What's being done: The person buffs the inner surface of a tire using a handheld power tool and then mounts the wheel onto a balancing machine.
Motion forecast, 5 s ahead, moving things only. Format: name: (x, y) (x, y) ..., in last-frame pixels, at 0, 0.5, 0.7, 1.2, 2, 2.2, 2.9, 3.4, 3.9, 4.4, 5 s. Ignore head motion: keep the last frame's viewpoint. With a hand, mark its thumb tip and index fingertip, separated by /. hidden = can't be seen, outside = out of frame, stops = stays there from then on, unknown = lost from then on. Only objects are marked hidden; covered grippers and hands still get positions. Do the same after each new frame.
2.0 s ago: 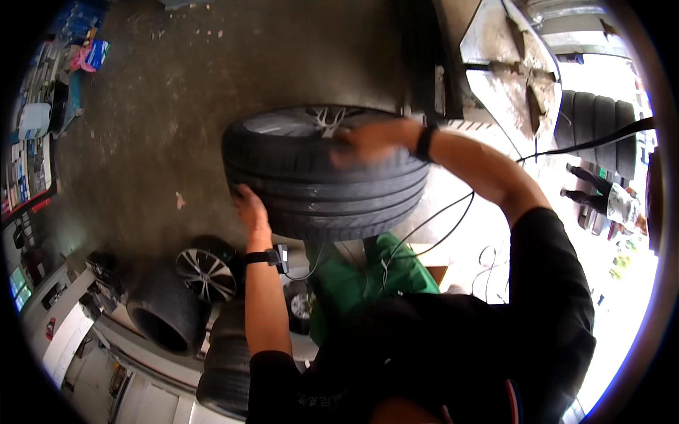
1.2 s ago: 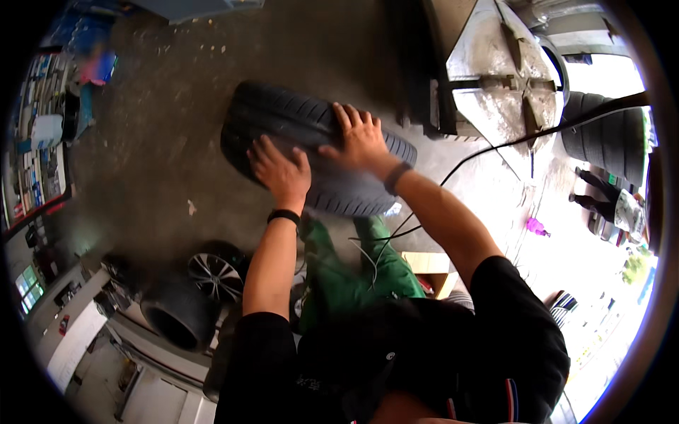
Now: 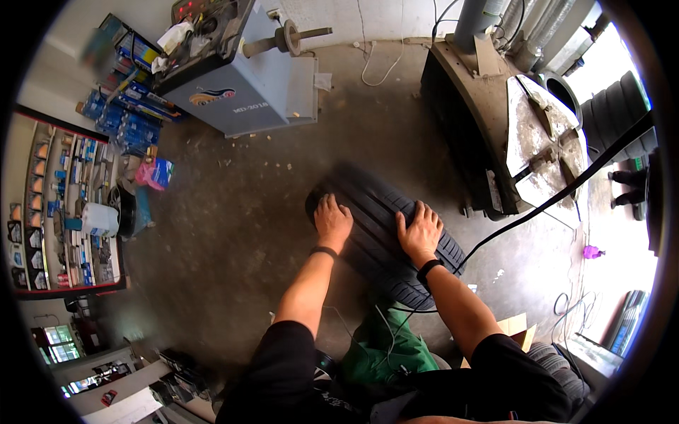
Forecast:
car wheel with black tire: (384, 235) (368, 212) (357, 207) (326, 185) (288, 162) (274, 163) (236, 137) (237, 142) (238, 126) (261, 139) (286, 141)
black quick-release wing nut with red levers: (202, 45) (202, 45) (202, 45) (202, 45) (202, 45) (202, 45) (202, 45) (182, 58) (240, 90) (325, 189) (282, 187)
left hand: (347, 209)/(337, 196) (350, 197)/(347, 177) (329, 180)/(328, 163) (300, 168)/(293, 155) (262, 150)/(259, 135) (245, 154)/(245, 142) (177, 87)/(168, 85) (175, 70)/(173, 77) (216, 116)/(221, 115) (263, 132)/(272, 118) (271, 92)/(283, 86)
right hand: (402, 215)/(423, 202) (388, 192)/(402, 179) (413, 207)/(431, 203) (358, 172)/(379, 165) (319, 144)/(337, 138) (294, 144)/(312, 136) (222, 136)/(227, 119) (223, 147)/(227, 125) (217, 114)/(220, 118) (296, 199)/(292, 202) (268, 195)/(263, 202)

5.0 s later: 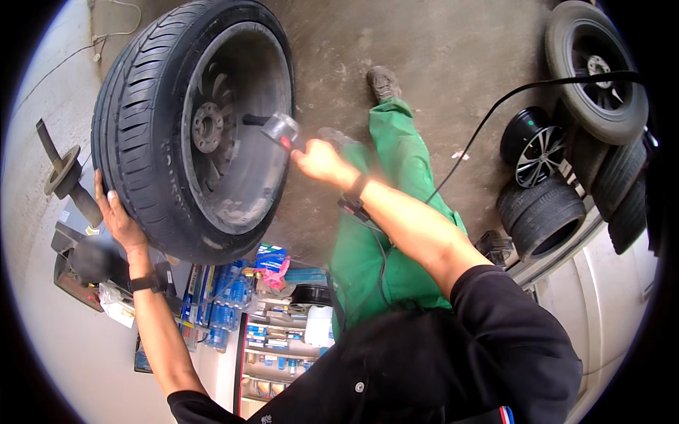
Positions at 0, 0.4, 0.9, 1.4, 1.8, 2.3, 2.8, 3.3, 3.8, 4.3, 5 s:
car wheel with black tire: (193, 132) (196, 141) (183, 162) (160, 218) (177, 226) (208, 212) (194, 194) (159, 200) (177, 197) (178, 227) (186, 226)
black quick-release wing nut with red levers: (280, 129) (251, 132) (277, 135) (309, 141) (318, 108) (154, 212) (90, 216) (106, 155) (114, 166) (120, 247) (126, 299)
left hand: (109, 194)/(99, 172) (118, 207)/(106, 185) (163, 225)/(141, 206) (181, 213)/(151, 196) (199, 213)/(166, 195) (243, 188)/(200, 167) (204, 138)/(174, 128) (137, 152)/(134, 144) (135, 148)/(156, 150) (144, 238)/(148, 239) (141, 293)/(138, 297)
right hand: (294, 154)/(308, 160) (270, 154)/(281, 158) (286, 158)/(297, 157) (329, 155)/(336, 161) (362, 132)/(371, 141) (215, 228)/(234, 238) (126, 216)/(142, 197) (146, 131)/(154, 113) (162, 157)/(156, 132) (200, 214)/(162, 199) (203, 210)/(166, 196)

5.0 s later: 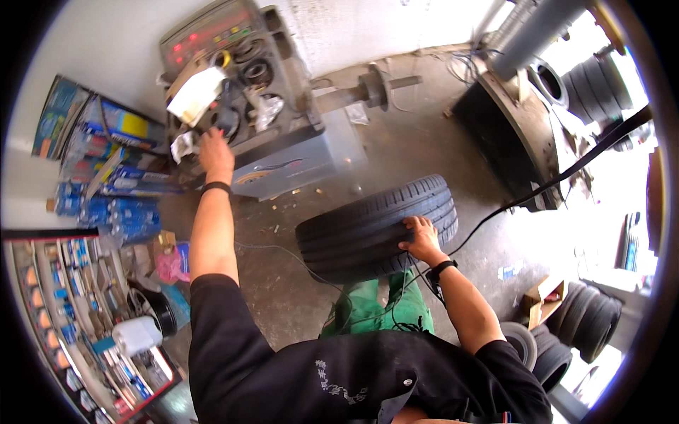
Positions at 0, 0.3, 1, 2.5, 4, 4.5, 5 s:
car wheel with black tire: (376, 229) (389, 224) (395, 218) (414, 225) (422, 216) (435, 212) (447, 201)
left hand: (220, 140)/(214, 135) (234, 155)/(219, 147) (371, 240)/(354, 206) (405, 242)/(388, 209) (424, 241)/(408, 211) (443, 232)/(429, 203) (448, 217)/(434, 205)
right hand: (403, 244)/(407, 221) (398, 242)/(402, 220) (608, 45)/(596, 40) (512, 231)/(511, 228) outside (450, 172)/(448, 165) (450, 181)/(446, 171)

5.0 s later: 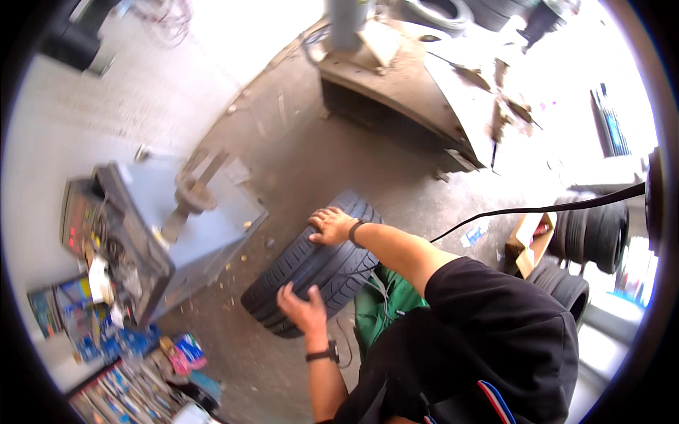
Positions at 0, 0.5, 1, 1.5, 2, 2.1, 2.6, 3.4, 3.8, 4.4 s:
car wheel with black tire: (312, 265) (329, 263) (323, 258) (347, 238) (362, 235) (362, 234) (345, 234) (331, 233) stops
left hand: (311, 289)/(290, 286) (282, 295)/(271, 311) (309, 261)/(279, 261) (359, 254)/(340, 231) (354, 250)/(325, 253) (354, 247)/(327, 255) (322, 238)/(314, 245) (289, 247)/(290, 251) (286, 245)/(290, 247) (280, 251)/(287, 253)
right hand: (312, 238)/(311, 219) (347, 227)/(347, 211) (396, 253)/(399, 236) (358, 214)/(379, 212) (382, 214)/(401, 212) (382, 211)/(401, 211) (389, 210)/(388, 216) (368, 228)/(359, 238) (367, 231)/(359, 241) (361, 240)/(354, 246)

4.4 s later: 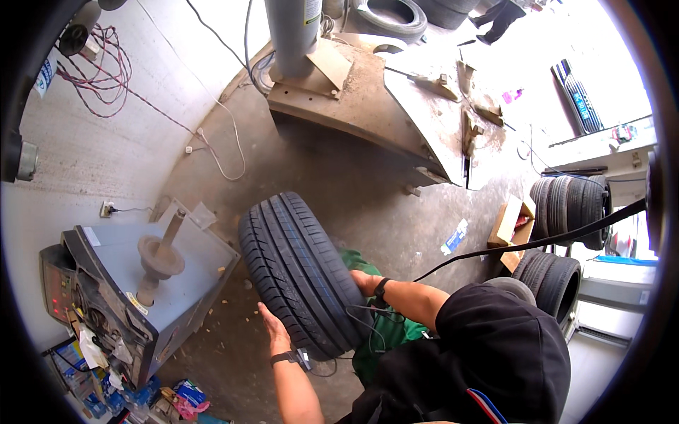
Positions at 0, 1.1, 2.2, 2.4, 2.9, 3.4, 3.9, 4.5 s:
left hand: (260, 304)/(267, 302) (271, 323)/(278, 319) (273, 335)/(286, 325) (269, 331)/(284, 320) (269, 330)/(283, 316) (269, 335)/(277, 328) (277, 332)/(291, 324) (258, 300)/(274, 292)
right hand: (339, 278)/(334, 285) (329, 243)/(318, 257) (332, 285)/(330, 289) (330, 286)/(329, 292) (324, 257)/(316, 266) (320, 259)/(313, 268) (323, 262)/(318, 270) (328, 256)/(323, 268)

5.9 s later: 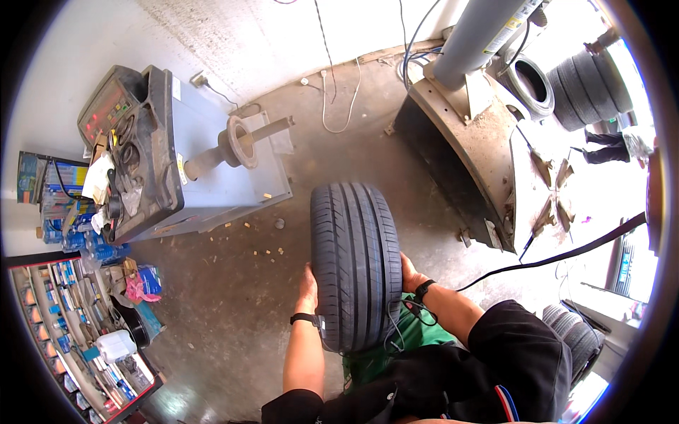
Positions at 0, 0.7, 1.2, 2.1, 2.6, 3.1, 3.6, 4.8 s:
car wheel with black tire: (355, 265) (364, 264) (366, 215) (325, 135) (301, 122) (279, 123) (260, 120) (230, 128)
right hand: (395, 248)/(378, 259) (400, 257)/(385, 263) (421, 232)/(400, 235) (431, 166)/(405, 167) (424, 140)/(400, 148) (400, 119)/(379, 132) (367, 114)/(346, 127) (270, 25)/(269, 35)

